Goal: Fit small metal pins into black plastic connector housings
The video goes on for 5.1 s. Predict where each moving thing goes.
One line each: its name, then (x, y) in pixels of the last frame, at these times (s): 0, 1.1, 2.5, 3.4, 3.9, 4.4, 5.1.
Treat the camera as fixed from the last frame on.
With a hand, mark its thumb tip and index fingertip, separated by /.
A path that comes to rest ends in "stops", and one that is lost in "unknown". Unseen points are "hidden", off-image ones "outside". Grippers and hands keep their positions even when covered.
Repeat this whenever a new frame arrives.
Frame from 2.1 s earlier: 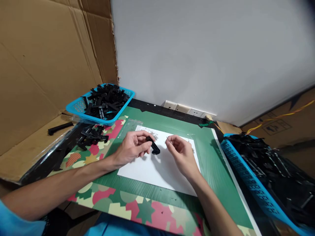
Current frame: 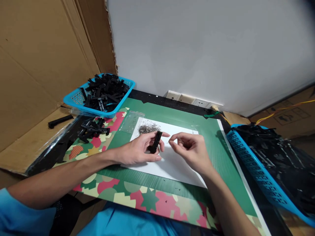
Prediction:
black plastic connector housing: (156, 142) (161, 139) (164, 142) (165, 151) (168, 145) (164, 145) (161, 150)
small metal pin: (169, 142) (161, 151) hidden hidden hidden hidden hidden
left hand: (164, 158)/(169, 140) (163, 149)/(154, 160) (158, 150)/(150, 160) (159, 150)/(147, 164) (164, 153)/(164, 144) (160, 148)/(161, 143) (159, 153)/(159, 151)
right hand: (170, 142)/(170, 144) (164, 153)/(158, 153) (168, 154)/(162, 149) (168, 158)/(159, 157) (172, 149)/(166, 150) (172, 145)/(165, 143) (165, 140)/(164, 144)

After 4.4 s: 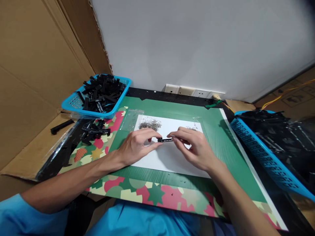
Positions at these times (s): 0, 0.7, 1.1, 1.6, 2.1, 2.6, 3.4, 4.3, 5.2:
black plastic connector housing: (165, 140) (163, 145) (163, 145) (157, 126) (158, 124) (160, 127) (161, 128) (165, 146) (166, 148)
small metal pin: hidden hidden hidden hidden (181, 138) (178, 140) (164, 140) (178, 141) (171, 141)
left hand: (161, 144)/(162, 138) (161, 148)/(161, 146) (160, 147)/(160, 147) (156, 132)/(153, 128) (156, 130)/(154, 127) (158, 137)/(163, 138) (163, 138)/(162, 141) (165, 154)/(166, 150) (161, 153)/(164, 154)
right hand: (173, 139)/(166, 138) (165, 135)/(166, 139) (165, 137)/(164, 143) (201, 117)/(196, 118) (181, 140)/(181, 142) (180, 142)/(178, 144) (167, 139)/(165, 141) (180, 142)/(177, 145) (175, 142)/(171, 143)

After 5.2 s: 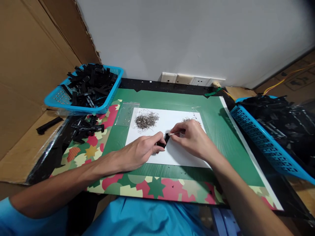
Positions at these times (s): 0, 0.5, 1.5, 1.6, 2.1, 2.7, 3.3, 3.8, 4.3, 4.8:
black plastic connector housing: (164, 141) (165, 139) (166, 138) (166, 138) (166, 138) (165, 134) (308, 123) (304, 100) hidden hidden
left hand: (160, 147)/(162, 148) (162, 146)/(162, 148) (162, 145)/(161, 147) (162, 144)/(161, 147) (162, 144)/(162, 149) (160, 139)/(160, 140) (160, 138)/(163, 132) (159, 144)/(166, 148) (154, 138)/(163, 141) (138, 105)/(140, 104)
right hand: (174, 135)/(170, 135) (174, 134)/(171, 137) (172, 122)/(173, 128) (172, 122)/(173, 128) (172, 124)/(172, 131) (174, 133)/(168, 130) (289, 114)/(283, 116) (298, 102)/(299, 102) (296, 85)/(291, 86) (189, 108)/(181, 100)

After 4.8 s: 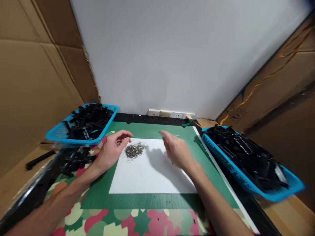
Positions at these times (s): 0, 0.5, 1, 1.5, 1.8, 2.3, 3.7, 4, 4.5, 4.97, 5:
black plastic connector housing: hidden hidden (97, 109) (134, 139) (134, 144) (137, 143) (141, 148) (142, 151) (145, 149) stops
small metal pin: hidden hidden hidden hidden (149, 151) (145, 155) (143, 152) (145, 153) (148, 155) (144, 160) (144, 160)
left hand: (129, 138)/(131, 136) (103, 128)/(101, 125) (103, 113)/(100, 111) (136, 140)/(130, 136) (134, 139)/(130, 143) (137, 144)/(139, 140) (141, 152)/(142, 155) (143, 155)/(144, 156) (142, 157)/(143, 143) (142, 162)/(144, 147) (142, 162)/(144, 147)
right hand: (167, 138)/(162, 132) (159, 151)/(155, 152) (145, 158)/(143, 157) (146, 158)/(144, 160) (149, 155)/(149, 158) (147, 156)/(145, 158) (145, 153)/(144, 154) (146, 155)/(145, 156) (152, 158)/(148, 158) (149, 164)/(145, 161) (149, 164)/(144, 161)

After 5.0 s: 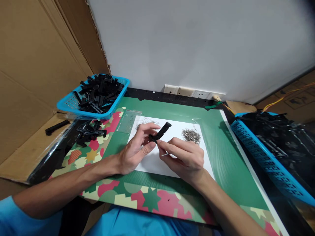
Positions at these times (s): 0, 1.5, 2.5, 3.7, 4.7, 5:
black plastic connector housing: (161, 132) (159, 139) (160, 145) (160, 135) (157, 127) (156, 126)
left hand: (154, 144)/(158, 128) (158, 143)/(159, 136) (157, 148)/(156, 150) (155, 138)/(153, 134) (155, 137)/(155, 137) (155, 137)/(157, 139)
right hand: (163, 147)/(158, 144) (168, 141)/(163, 141) (159, 137)/(161, 140) (197, 121)/(192, 125) (175, 142)/(170, 147) (174, 145)/(172, 147)

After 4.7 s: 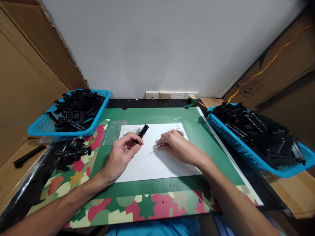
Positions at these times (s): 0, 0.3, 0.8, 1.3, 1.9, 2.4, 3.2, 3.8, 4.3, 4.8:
black plastic connector housing: (141, 134) (140, 133) (146, 139) (147, 140) (144, 136) (145, 138) (155, 154) stops
small metal pin: (158, 146) (158, 145) (154, 149) (153, 151) (150, 148) (155, 142) (160, 147) (158, 147) (157, 147) hidden
left hand: (141, 144)/(142, 144) (141, 144)/(143, 145) (149, 149)/(151, 151) (149, 150)/(149, 153) (146, 148)/(148, 151) (147, 150)/(152, 149) (153, 162)/(155, 161) (151, 162)/(154, 161) (149, 164)/(152, 164) (150, 162)/(151, 162)
right hand: (161, 145)/(158, 150) (162, 148)/(160, 150) (152, 148)/(152, 152) (152, 149)/(151, 155) (152, 147)/(150, 150) (157, 142)/(157, 145) (161, 147)/(163, 150) (160, 146)/(162, 150) (159, 147)/(162, 152) (161, 133)/(159, 136)

